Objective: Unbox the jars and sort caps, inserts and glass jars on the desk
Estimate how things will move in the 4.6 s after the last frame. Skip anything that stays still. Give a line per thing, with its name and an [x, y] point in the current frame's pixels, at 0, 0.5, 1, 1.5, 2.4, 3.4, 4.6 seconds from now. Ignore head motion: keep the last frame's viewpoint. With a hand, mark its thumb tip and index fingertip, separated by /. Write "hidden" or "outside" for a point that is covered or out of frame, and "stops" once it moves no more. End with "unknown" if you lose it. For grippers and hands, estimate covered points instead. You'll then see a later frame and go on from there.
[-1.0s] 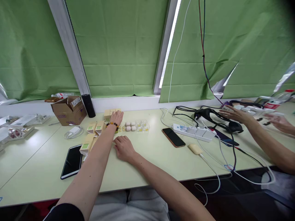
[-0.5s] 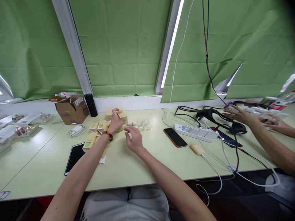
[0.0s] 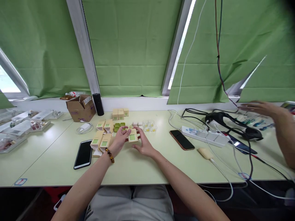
small beige carton with green label: [133, 136] [136, 134] [134, 130] [134, 132] [134, 134] [135, 131] [131, 132]
left hand: [132, 129]/[128, 128] [130, 132]/[134, 129] [133, 134]/[128, 125] [127, 136]/[132, 130] [129, 138]/[136, 130] [131, 137]/[132, 130] [130, 137]/[133, 126]
right hand: [134, 145]/[135, 128] [136, 139]/[139, 127] [135, 139]/[141, 123] [138, 135]/[139, 126] [136, 136]/[138, 128] [147, 128]/[149, 123] [140, 134]/[137, 129]

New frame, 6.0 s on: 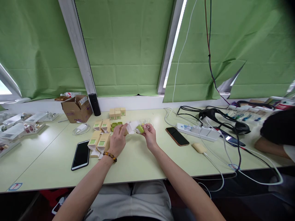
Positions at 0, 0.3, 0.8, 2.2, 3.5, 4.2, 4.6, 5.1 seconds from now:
small beige carton with green label: [126, 130] [125, 130] [128, 130] [120, 124] [122, 126] [123, 127] [127, 127] [127, 124]
green jar cap: [140, 129] [145, 132] [135, 143] [135, 135] [138, 137] stops
clear glass jar: [138, 131] [143, 133] [135, 147] [135, 141] [138, 141] stops
left hand: [122, 134]/[127, 124] [121, 134]/[125, 123] [121, 136]/[130, 126] [116, 125]/[121, 122] [118, 127]/[120, 123] [126, 132]/[117, 124] [120, 126]/[125, 126] [124, 130]/[121, 122]
right hand: [143, 125]/[145, 127] [146, 124]/[146, 127] [131, 135]/[127, 136] [133, 139]/[132, 133] [141, 141]/[134, 135] [139, 139]/[134, 130] [131, 128]/[129, 122] [130, 122]/[131, 119]

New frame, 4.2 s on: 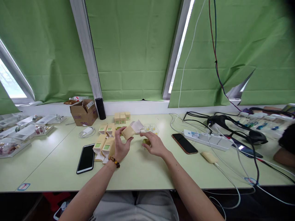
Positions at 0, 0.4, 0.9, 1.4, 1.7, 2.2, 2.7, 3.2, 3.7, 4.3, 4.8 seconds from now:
small beige carton with green label: [128, 132] [133, 131] [133, 128] [131, 128] [134, 128] [135, 129] [137, 130] [128, 126] [128, 138] [127, 128] [128, 128]
left hand: [132, 137]/[123, 128] [126, 130]/[130, 131] [130, 135]/[126, 126] [130, 136]/[125, 127] [132, 140]/[127, 128] [128, 134]/[128, 131] [133, 136]/[131, 132] [128, 132]/[126, 129] [122, 136]/[121, 136] [126, 131]/[123, 135] [127, 131]/[124, 136]
right hand: [144, 144]/[140, 135] [137, 133]/[134, 127] [135, 127]/[136, 124] [133, 131]/[134, 125] [137, 127]/[135, 126] [137, 127]/[134, 128] [136, 128]/[136, 128] [136, 129]/[137, 125] [134, 155]/[134, 158] [134, 149]/[133, 152] [133, 142]/[132, 134]

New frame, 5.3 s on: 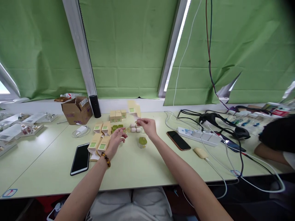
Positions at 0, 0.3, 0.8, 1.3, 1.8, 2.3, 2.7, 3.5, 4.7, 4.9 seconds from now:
small beige carton with green label: [135, 110] [145, 114] [141, 115] [143, 116] stops
green jar cap: [142, 141] [142, 141] [142, 141] [142, 141] [142, 141] [137, 138] [130, 136] [122, 130] stops
clear glass jar: [142, 145] [142, 145] [142, 145] [142, 145] [142, 145] [137, 144] [132, 143] [134, 137] [156, 126] [154, 131]
left hand: [123, 129]/[125, 130] [129, 133]/[128, 133] [130, 136]/[130, 135] [131, 137]/[131, 136] [130, 138]/[131, 136] [131, 139]/[131, 134] [133, 140]/[131, 135] [120, 128]/[124, 130] stops
right hand: [137, 120]/[136, 121] [147, 115]/[148, 116] [146, 120]/[146, 120] [148, 120]/[148, 122] [148, 124]/[146, 119] [136, 146]/[135, 137] [131, 147]/[133, 136] [136, 138]/[137, 136] [155, 125]/[156, 124] [153, 133]/[157, 127]

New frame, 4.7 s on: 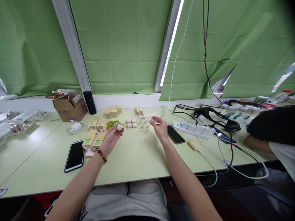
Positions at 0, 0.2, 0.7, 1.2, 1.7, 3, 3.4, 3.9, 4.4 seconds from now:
green jar cap: [119, 126] [119, 126] [120, 126] [118, 126] [124, 128] [126, 128] [126, 127] [125, 128] [127, 130]
clear glass jar: [151, 121] [149, 126] [148, 128] stops
white cap insert: [120, 127] [120, 127] [120, 127] [118, 127] [124, 128] hidden [123, 129] [124, 131] [125, 131]
left hand: [116, 124]/[121, 127] [116, 124]/[120, 127] [116, 124]/[121, 127] [115, 124]/[122, 127] [121, 127]/[126, 129] [124, 132]/[123, 125] [123, 131]/[123, 126] [124, 133]/[125, 127] [124, 133]/[127, 129]
right hand: [150, 120]/[151, 119] [148, 128]/[152, 122] [146, 131]/[152, 122] [126, 130]/[129, 123] [125, 133]/[124, 124] [123, 132]/[126, 124] [125, 129]/[129, 122] [125, 129]/[125, 127] [128, 130]/[124, 131]

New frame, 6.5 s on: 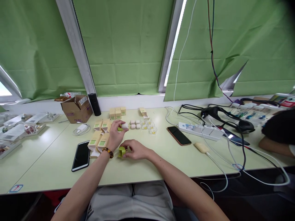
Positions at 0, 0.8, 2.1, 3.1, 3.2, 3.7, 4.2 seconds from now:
green jar cap: [122, 152] [129, 159] [126, 128] [131, 131] stops
white cap insert: [125, 126] [139, 130] hidden hidden hidden hidden hidden
left hand: [127, 128]/[124, 124] [141, 132]/[140, 129] [127, 129]/[127, 125] [129, 131]/[130, 130] [129, 132]/[130, 130] [128, 132]/[127, 132] [129, 132]/[128, 132]
right hand: [123, 158]/[120, 151] [130, 164]/[129, 158] [130, 132]/[132, 120] [130, 134]/[128, 126] [129, 135]/[128, 126] stops

